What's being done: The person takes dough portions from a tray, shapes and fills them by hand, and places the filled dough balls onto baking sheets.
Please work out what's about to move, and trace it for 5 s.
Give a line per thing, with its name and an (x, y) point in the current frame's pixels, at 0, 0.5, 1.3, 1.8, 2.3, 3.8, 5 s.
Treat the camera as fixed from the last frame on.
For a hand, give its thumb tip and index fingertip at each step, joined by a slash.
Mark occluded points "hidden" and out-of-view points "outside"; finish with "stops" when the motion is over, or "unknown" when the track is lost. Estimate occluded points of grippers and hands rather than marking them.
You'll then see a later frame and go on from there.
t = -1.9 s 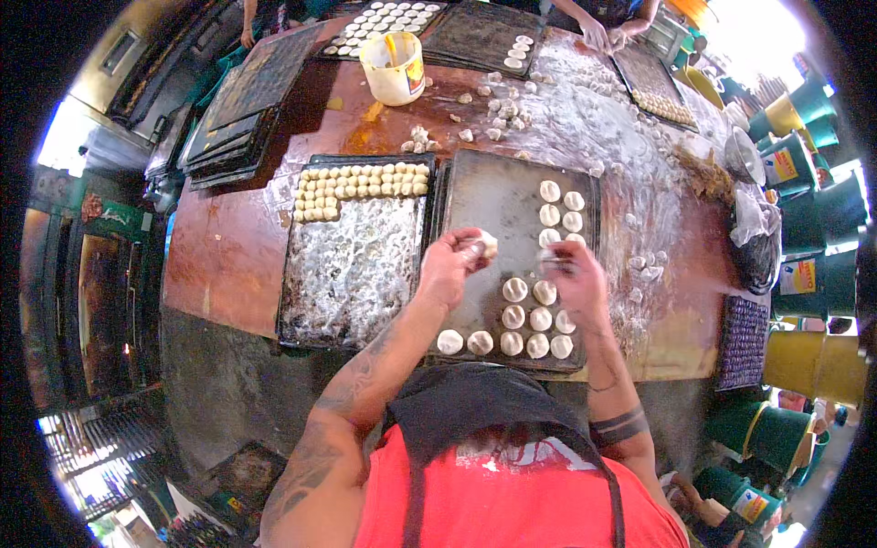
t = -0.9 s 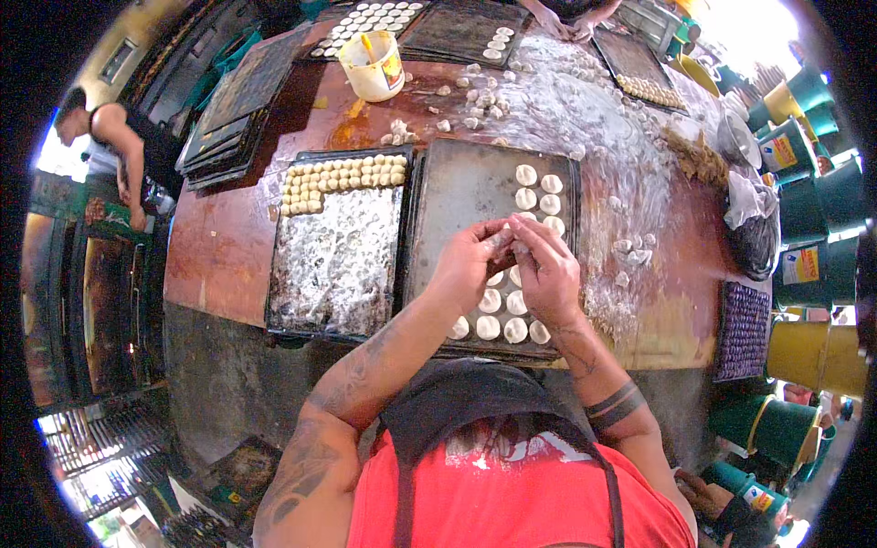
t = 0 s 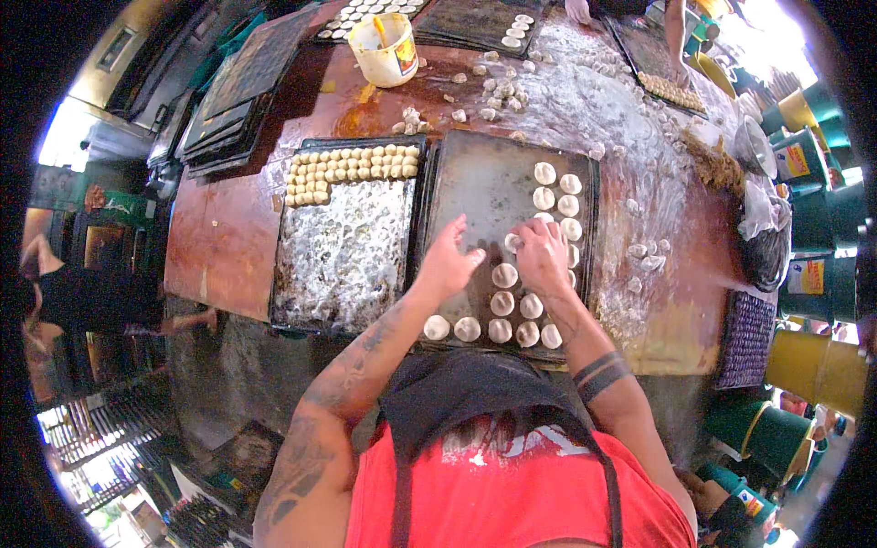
dough ball: hidden hidden (451, 227) (506, 244) (521, 227) (509, 218) (509, 218)
dough ball: hidden hidden hidden hidden hidden (320, 202) (527, 243)
left hand: (476, 253)/(457, 220) (427, 228)/(426, 219) (444, 223)/(442, 214) (502, 242)/(500, 229) (514, 230)/(515, 218) (333, 202)/(326, 197) (513, 244)/(516, 231)
right hand: (521, 246)/(518, 228) (599, 254)/(606, 236) (546, 260)/(552, 237) (511, 257)/(512, 229) (529, 242)/(527, 218) (626, 258)/(629, 238) (525, 253)/(524, 237)

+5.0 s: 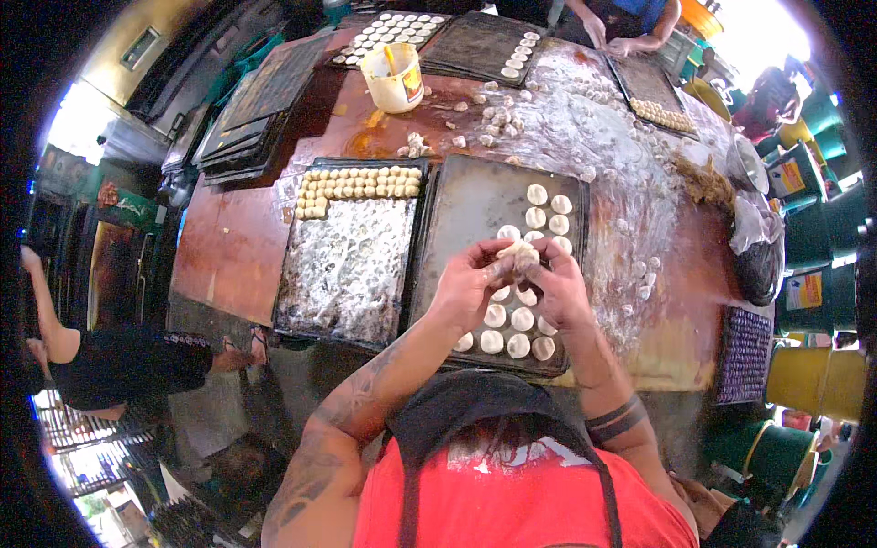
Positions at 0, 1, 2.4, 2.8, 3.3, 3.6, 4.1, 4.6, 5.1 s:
dough ball: (519, 255) (539, 266) (508, 213) stops
dough ball: hidden hidden (304, 202) (459, 239) (520, 240) (532, 228) (528, 248) (513, 191) (511, 189)
left hand: (506, 256)/(510, 245) (531, 263)/(536, 262) (324, 205)/(315, 204) (451, 240)/(450, 231) (507, 242)/(509, 230) (518, 236)/(517, 225) (528, 256)/(532, 245) (496, 240)/(480, 211) (465, 267)/(463, 251)
right hand: (518, 265)/(517, 250) (516, 274)/(523, 258) (640, 273)/(632, 266) (489, 251)/(491, 236) (515, 253)/(516, 244) (542, 234)/(540, 213) (506, 255)/(515, 239) (521, 200)/(521, 185) (506, 166)/(507, 160)

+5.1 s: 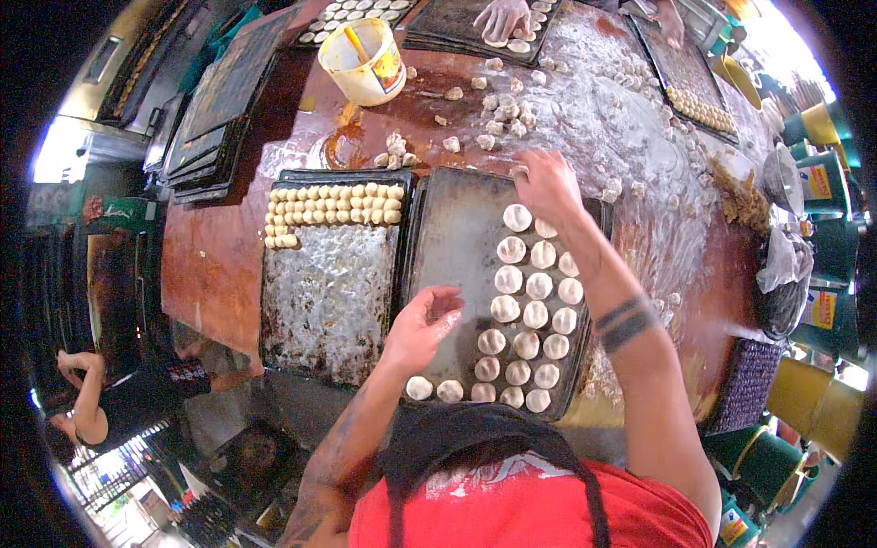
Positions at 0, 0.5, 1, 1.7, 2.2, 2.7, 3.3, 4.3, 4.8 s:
dough ball: hidden hidden (287, 238) (470, 313) (491, 332) (481, 321) (459, 330) (452, 367) (452, 367)
dough ball: hidden hidden hidden hidden hidden hidden hidden (284, 239) (429, 305)
left hand: (456, 317)/(455, 294) (423, 321)/(417, 295) (293, 244)/(286, 238) (474, 317)/(478, 298) (491, 326)/(498, 307) (470, 319)/(477, 297) (456, 343)/(459, 325) (295, 241)/(287, 241) (424, 306)/(421, 285)
right hand: (510, 180)/(513, 168) (591, 193)/(593, 186) (647, 306)/(650, 288) (485, 332)/(480, 309) (503, 338)/(500, 315) (493, 339)/(492, 318) (460, 355)/(473, 327) (641, 332)/(645, 319) (472, 340)/(476, 322)

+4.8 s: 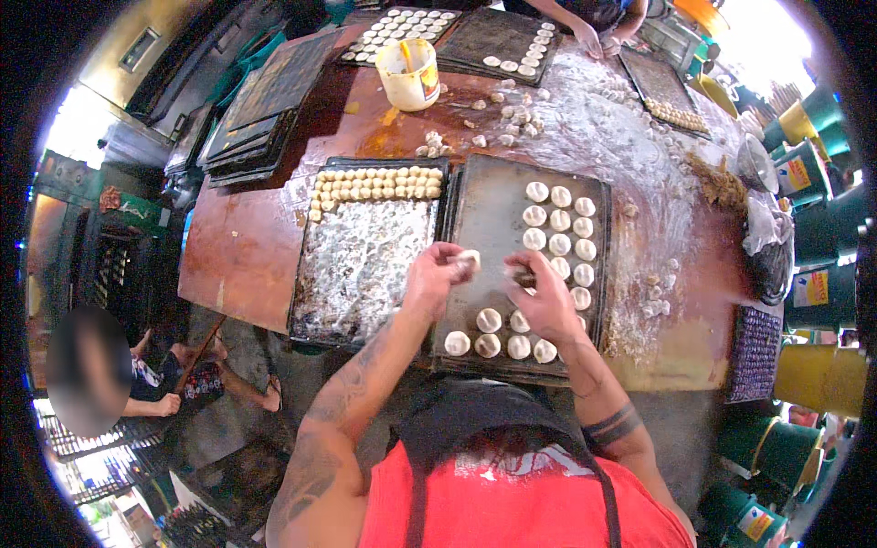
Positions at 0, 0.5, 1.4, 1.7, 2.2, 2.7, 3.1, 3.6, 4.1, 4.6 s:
dough ball: (469, 259) (511, 264) (515, 283) (468, 305) (458, 317) stops
dough ball: hidden hidden hidden hidden hidden (311, 208) (448, 267) (472, 278) (486, 259) (510, 276)
left hand: (462, 265)/(458, 249) (500, 261)/(501, 245) (501, 282)/(509, 270) (453, 306)/(447, 273) (415, 292)/(416, 278) (312, 214)/(306, 211) (440, 267)/(437, 255) (466, 281)/(467, 262) (483, 254)/(487, 243) (509, 281)/(512, 273)
right hand: (510, 286)/(512, 271) (509, 272)/(508, 256) (493, 287)/(504, 266) (472, 304)/(478, 293) (523, 302)/(522, 279) (659, 302)/(662, 293) (492, 288)/(496, 274) (477, 295)/(477, 268) (499, 279)/(499, 249) (498, 297)/(511, 267)

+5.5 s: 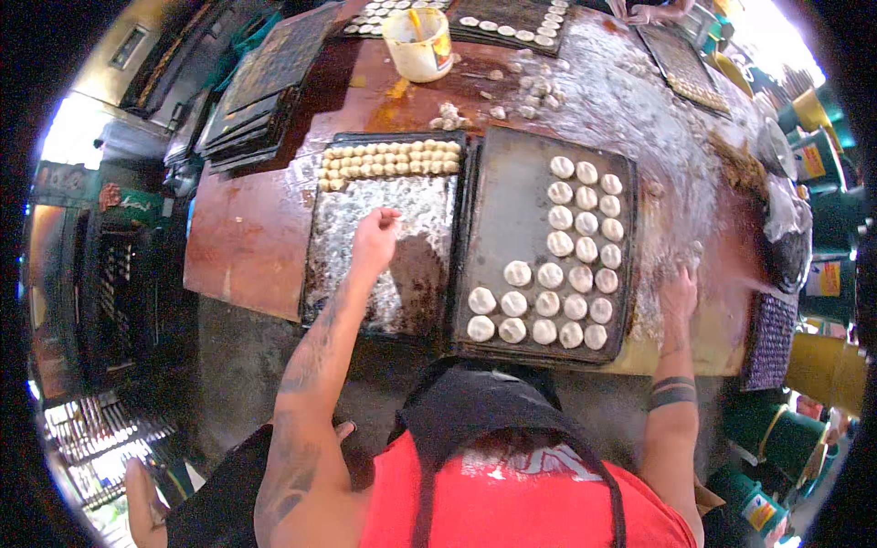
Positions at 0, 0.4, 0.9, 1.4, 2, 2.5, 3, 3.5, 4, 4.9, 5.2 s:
dough ball: hidden (324, 182) (480, 256) (504, 250) (505, 282) (490, 269) (479, 273) stops
dough ball: hidden hidden hidden hidden hidden hidden hidden (388, 209) (535, 246) (577, 223) (570, 245)
left hand: (393, 224)/(394, 218) (336, 189)/(330, 188) (477, 260)/(476, 245) (495, 253)/(493, 238) (513, 280)/(522, 266) (473, 269)/(471, 237) (347, 194)/(340, 186) (393, 210)/(391, 200) (529, 250)/(526, 238) (567, 238)/(572, 222) (578, 241)/(573, 226)
right hand: (667, 275)/(675, 260) (679, 305)/(678, 299) (487, 269)/(484, 250) (507, 253)/(505, 238) (497, 290)/(492, 263) (495, 261)/(501, 253) (582, 271)/(587, 244) (670, 321)/(677, 308) (556, 260)/(557, 246) (593, 224)/(591, 208) (561, 267)/(566, 226)

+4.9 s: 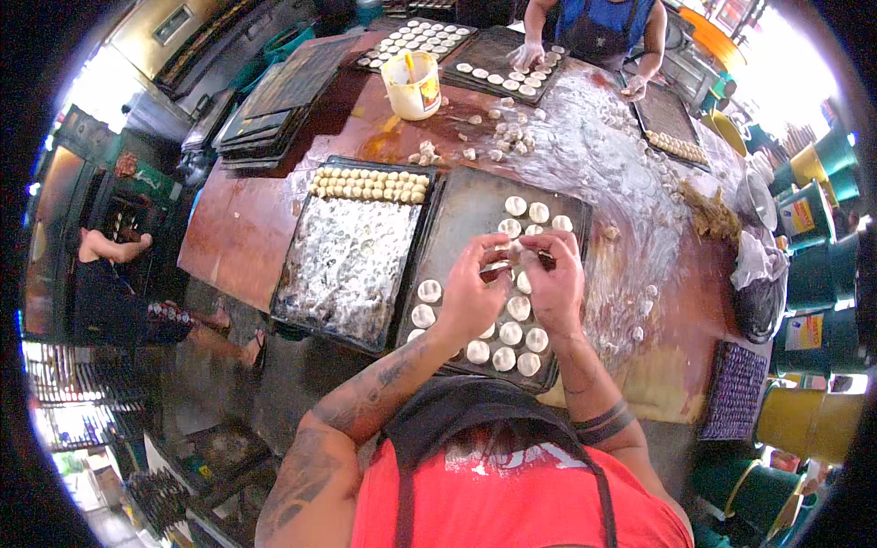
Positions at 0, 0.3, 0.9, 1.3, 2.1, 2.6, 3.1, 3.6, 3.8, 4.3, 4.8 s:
floured metal tray of dough portions: (352, 256) (352, 256) (352, 256) (355, 255) (331, 266) (302, 272) (332, 255) (357, 244) stops
dough ball: (514, 251) (507, 271) (479, 261) (478, 264) (476, 269) (476, 269) (476, 269) (476, 269) (476, 269) hidden hidden
dough ball: hidden hidden hidden hidden hidden hidden (394, 309) (394, 309) (393, 305) (469, 260) (505, 253)
left hand: (501, 262)/(508, 248) (512, 266)/(513, 255) (472, 285)/(467, 248) (359, 346)/(350, 337) (280, 351)/(271, 345) (274, 327)/(266, 323) (273, 269)/(273, 257) (378, 296)/(375, 291) (393, 308)/(387, 301) (465, 266)/(462, 253) (495, 252)/(497, 241)
right hand: (528, 252)/(527, 238) (494, 289)/(500, 251) (485, 262)/(484, 255) (468, 295)/(472, 262) (506, 269)/(506, 266) (499, 280)/(498, 273) (613, 319)/(628, 303) (621, 364)/(628, 353) (635, 346)/(636, 342) (488, 276)/(492, 257) (507, 264)/(505, 249)

